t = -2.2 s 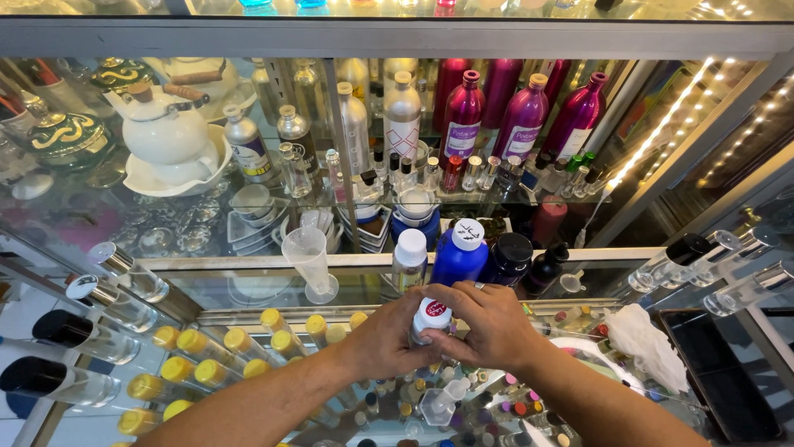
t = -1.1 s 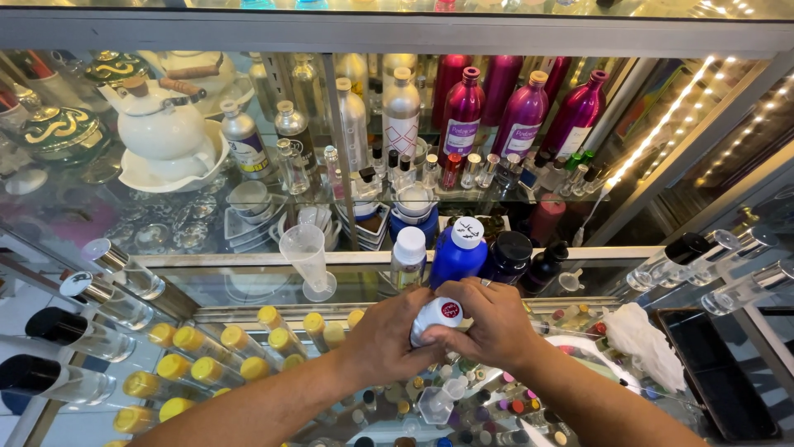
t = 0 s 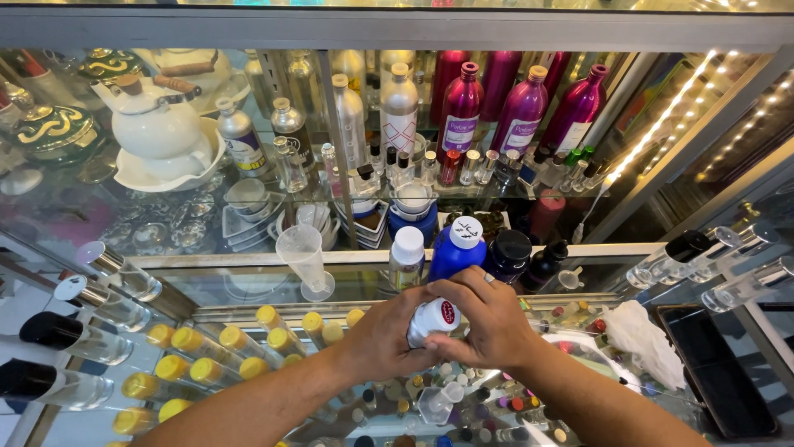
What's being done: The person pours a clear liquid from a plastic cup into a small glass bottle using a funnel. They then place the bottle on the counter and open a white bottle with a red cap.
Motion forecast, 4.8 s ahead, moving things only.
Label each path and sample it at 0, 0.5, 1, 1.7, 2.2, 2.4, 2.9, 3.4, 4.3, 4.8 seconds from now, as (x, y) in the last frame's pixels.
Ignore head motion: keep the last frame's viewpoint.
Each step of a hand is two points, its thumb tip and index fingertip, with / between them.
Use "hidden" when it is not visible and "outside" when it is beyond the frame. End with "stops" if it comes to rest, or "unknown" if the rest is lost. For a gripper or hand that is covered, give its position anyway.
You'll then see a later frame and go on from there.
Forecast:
right hand: (428, 336)/(432, 289) (436, 337)/(432, 291) (442, 333)/(430, 288) (440, 334)/(435, 286) (431, 335)/(432, 285) (430, 332)/(434, 285) (426, 331)/(434, 286) (441, 332)/(434, 286) (423, 335)/(433, 286) (453, 328)/(435, 289)

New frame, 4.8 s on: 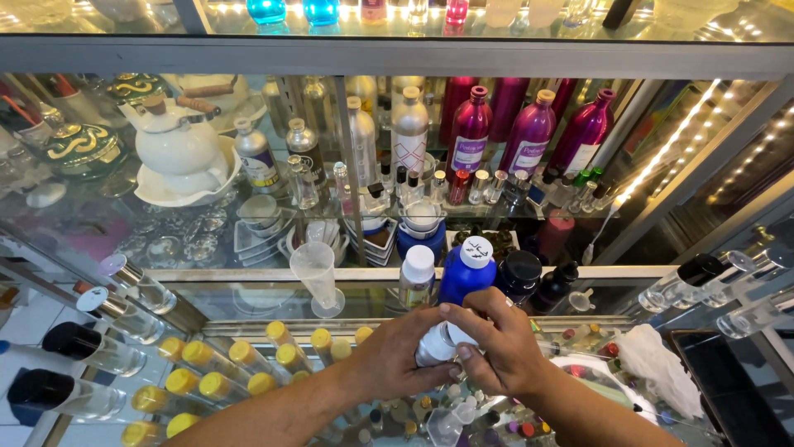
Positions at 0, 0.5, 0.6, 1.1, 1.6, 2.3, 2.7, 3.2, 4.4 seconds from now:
white cap with red sticker: (460, 333) (470, 329) (481, 315) (547, 344) (499, 355) hidden hidden hidden hidden
left hand: (456, 369)/(460, 309) (454, 368)/(456, 321) (455, 370)/(452, 319) (455, 377)/(452, 315) (456, 377)/(443, 319) (451, 376)/(452, 311) (456, 374)/(454, 315) (462, 370)/(460, 314) (460, 378)/(457, 321)
right hand: (465, 345)/(448, 305) (457, 345)/(474, 321) (468, 334)/(496, 321) (540, 361)/(554, 364) (496, 376)/(502, 372) (451, 342)/(467, 336) (456, 340)/(462, 335) (461, 329)/(472, 331) (464, 339)/(469, 332)

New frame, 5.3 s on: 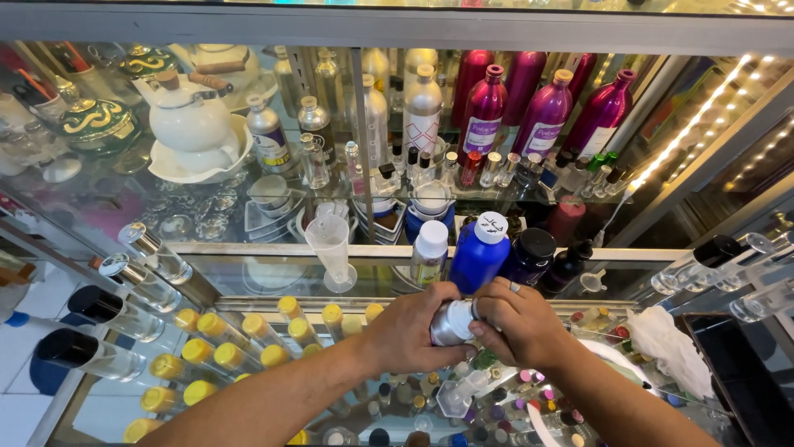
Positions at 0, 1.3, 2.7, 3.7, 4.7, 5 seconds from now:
small white bottle: (452, 324) (453, 327) (418, 298) (421, 300) (434, 307) (432, 318)
left hand: (468, 356)/(460, 302) (469, 355)/(466, 304) (447, 322)/(431, 270) (445, 322)/(432, 274) (452, 337)/(445, 289) (452, 344)/(448, 296)
right hand: (473, 328)/(480, 314) (473, 322)/(480, 318) (472, 314)/(472, 291) (441, 333)/(449, 332) (565, 337)/(554, 314) (564, 333)/(548, 309)

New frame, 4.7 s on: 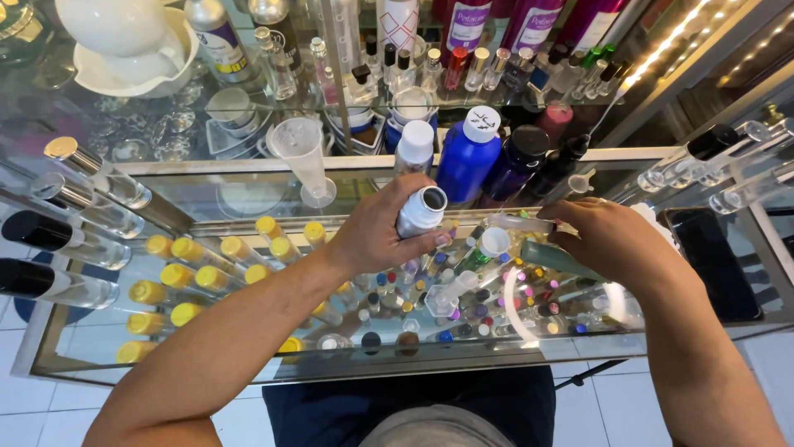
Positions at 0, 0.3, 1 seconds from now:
clear plastic syringe: (521, 223) (519, 230) (593, 137)
right hand: (553, 238)/(542, 217) (552, 235)/(536, 213) (555, 182)/(665, 84)

